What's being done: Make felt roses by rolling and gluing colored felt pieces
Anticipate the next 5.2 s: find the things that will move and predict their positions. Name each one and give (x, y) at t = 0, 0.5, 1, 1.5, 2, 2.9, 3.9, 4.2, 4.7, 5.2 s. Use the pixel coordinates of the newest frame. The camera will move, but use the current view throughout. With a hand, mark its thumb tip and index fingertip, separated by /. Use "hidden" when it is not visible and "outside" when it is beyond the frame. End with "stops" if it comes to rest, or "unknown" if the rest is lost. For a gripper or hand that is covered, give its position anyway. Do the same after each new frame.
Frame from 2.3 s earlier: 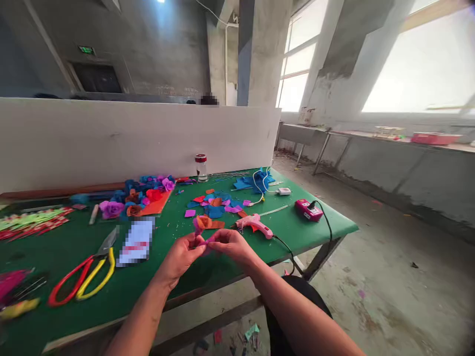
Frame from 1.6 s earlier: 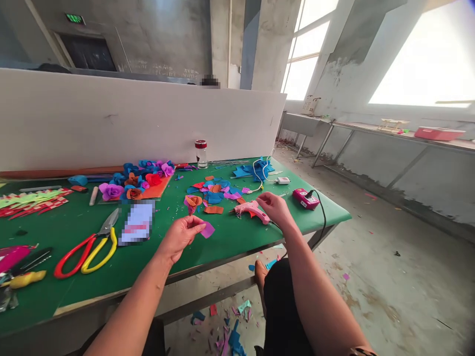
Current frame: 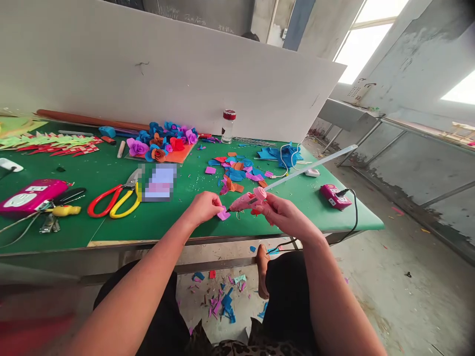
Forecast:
right hand: (258, 205)/(251, 203) (253, 207)/(252, 213) (251, 207)/(250, 212) (251, 207)/(249, 211) (250, 206)/(250, 212) (255, 204)/(256, 210) (252, 206)/(253, 211) (256, 204)/(255, 208) (255, 205)/(255, 210) (248, 210)/(248, 212)

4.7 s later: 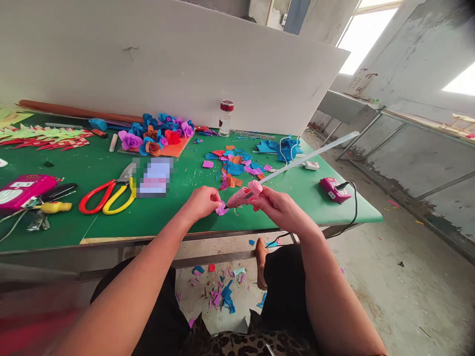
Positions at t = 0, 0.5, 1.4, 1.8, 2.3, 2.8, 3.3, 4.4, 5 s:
pink hot glue gun: (246, 195) (240, 198) (261, 187) (277, 186) (278, 192) stops
orange and purple felt rose on a wire stem: (226, 181) (227, 180) (221, 177) (223, 175) (219, 161) (219, 171) (209, 154) (225, 166) (222, 166)
purple felt petal: (221, 209) (220, 208) (225, 203) (225, 203) (225, 191) (219, 204) (241, 161) stops
left hand: (221, 206)/(218, 207) (221, 205)/(218, 207) (230, 201)/(222, 200) (229, 199)/(220, 198) (228, 186)/(220, 187) (224, 196)/(218, 200) (208, 172)/(211, 174) (232, 185)/(231, 186) (231, 184)/(231, 183)
right hand: (253, 199)/(253, 204) (247, 204)/(246, 206) (271, 188)/(267, 198) (280, 190)/(282, 200) (236, 215)/(229, 201) (226, 197)/(222, 198) (246, 163)/(242, 173) (249, 168)/(240, 179) (250, 169)/(238, 181)

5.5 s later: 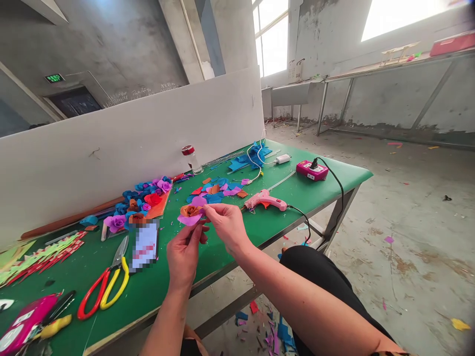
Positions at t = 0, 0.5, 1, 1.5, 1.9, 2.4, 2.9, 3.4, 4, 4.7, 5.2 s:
orange and purple felt rose on a wire stem: (190, 214) (191, 213) (188, 220) (188, 221) (188, 221) (188, 219) (181, 215) (183, 212) (184, 212) (182, 225) (188, 217)
purple felt petal: (199, 203) (197, 204) (189, 208) (187, 209) (188, 209) (188, 208) (186, 206) (191, 206) (191, 206) (176, 213) (182, 212)
left hand: (202, 227)/(204, 221) (202, 226)/(204, 223) (193, 231)/(198, 235) (192, 231)/(200, 232) (192, 230)/(199, 229) (193, 230)/(200, 228) (194, 226)/(201, 224) (201, 226)/(205, 226) (201, 226)/(208, 229) (181, 236)/(189, 233) (192, 235)/(202, 231)
right hand: (204, 206)/(197, 219) (202, 207)/(194, 217) (191, 213)/(184, 220) (190, 215)/(183, 219) (191, 215)/(184, 218) (191, 216)/(184, 220) (197, 211)/(188, 216) (194, 214)/(191, 220) (194, 215)/(196, 230) (191, 223)/(184, 217) (188, 230)/(186, 230)

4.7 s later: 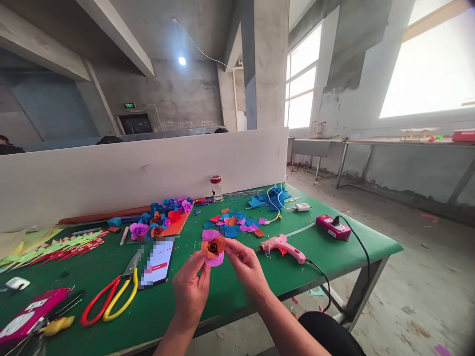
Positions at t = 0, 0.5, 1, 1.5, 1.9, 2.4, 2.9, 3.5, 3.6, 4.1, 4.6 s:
orange and purple felt rose on a wire stem: (213, 248) (219, 242) (214, 245) (213, 246) (214, 248) (217, 263) (221, 249) (226, 248) (226, 248) (213, 268) (204, 246)
purple felt petal: (211, 235) (215, 236) (217, 249) (215, 250) (216, 251) (224, 272) (225, 257) (227, 252) (228, 252) (212, 255) (200, 251)
left hand: (210, 258)/(216, 258) (220, 261)/(227, 259) (209, 251)/(210, 247) (211, 254)/(213, 246) (213, 254)/(214, 248) (212, 267)/(214, 251) (221, 267)/(227, 267) (221, 266)/(226, 274) (221, 266)/(227, 273) (208, 266)/(215, 260) (216, 263)/(216, 265)
right hand: (223, 248)/(216, 241) (219, 254)/(214, 253) (218, 255)/(214, 256) (217, 257)/(211, 259) (215, 259)/(211, 262) (221, 265)/(215, 261) (219, 266)/(214, 262) (221, 262)/(219, 254) (221, 262)/(219, 254) (216, 273)/(209, 257) (227, 252)/(226, 254)

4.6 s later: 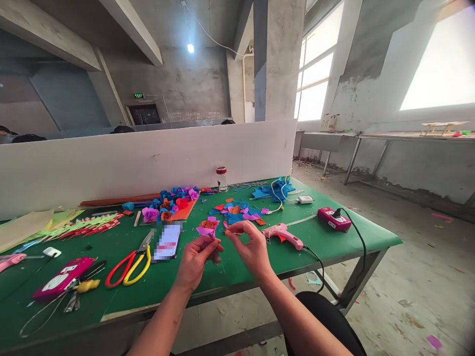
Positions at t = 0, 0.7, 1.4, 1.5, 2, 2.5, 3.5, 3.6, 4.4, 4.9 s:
orange and purple felt rose on a wire stem: (209, 227) (221, 234) (211, 242) (212, 241) (214, 240) (215, 244) (223, 247) (223, 247) (221, 248) (222, 244)
purple felt petal: (205, 231) (218, 238) (215, 232) (215, 230) (219, 230) (211, 235) (218, 242) (217, 241) (213, 241) (214, 238)
left hand: (219, 242)/(219, 245) (229, 249)/(229, 254) (211, 241)/(213, 238) (209, 241)/(212, 237) (207, 241)/(212, 236) (205, 239)/(213, 234) (214, 244)/(221, 242) (214, 244)/(221, 241) (216, 244)/(222, 241) (219, 244)/(221, 238)
right hand: (229, 232)/(228, 234) (225, 238)/(224, 241) (222, 238)/(226, 248) (221, 239)/(226, 252) (218, 246)/(221, 252) (232, 235)/(232, 243) (225, 241)/(225, 246) (226, 241)/(224, 245) (242, 222)/(235, 233) (229, 235)/(225, 239)

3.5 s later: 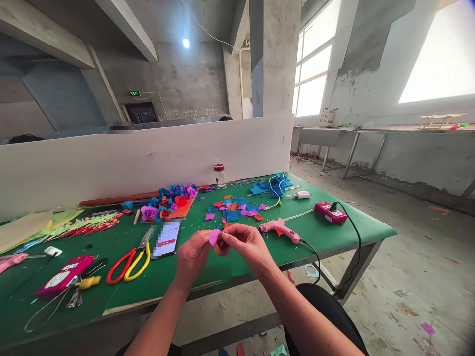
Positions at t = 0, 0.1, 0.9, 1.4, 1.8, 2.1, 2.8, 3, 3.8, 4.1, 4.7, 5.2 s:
orange and purple felt rose on a wire stem: (220, 242) (220, 242) (218, 243) (218, 239) (219, 240) (219, 240) (216, 235) (218, 236) (219, 235) (218, 234) (220, 242) (201, 228)
purple felt petal: (215, 237) (214, 236) (210, 236) (210, 233) (212, 233) (211, 233) (206, 231) (209, 231) (212, 228) (211, 227) (212, 236) (196, 235)
right hand: (221, 235)/(221, 241) (222, 236)/(220, 240) (238, 218)/(231, 228) (225, 230)/(221, 234) (225, 230)/(226, 238) (226, 229)/(228, 240) (227, 231)/(230, 237) (227, 230)/(231, 239) (226, 232)/(228, 242) (225, 232)/(229, 238) (227, 229)/(227, 239) (258, 208)/(249, 210)

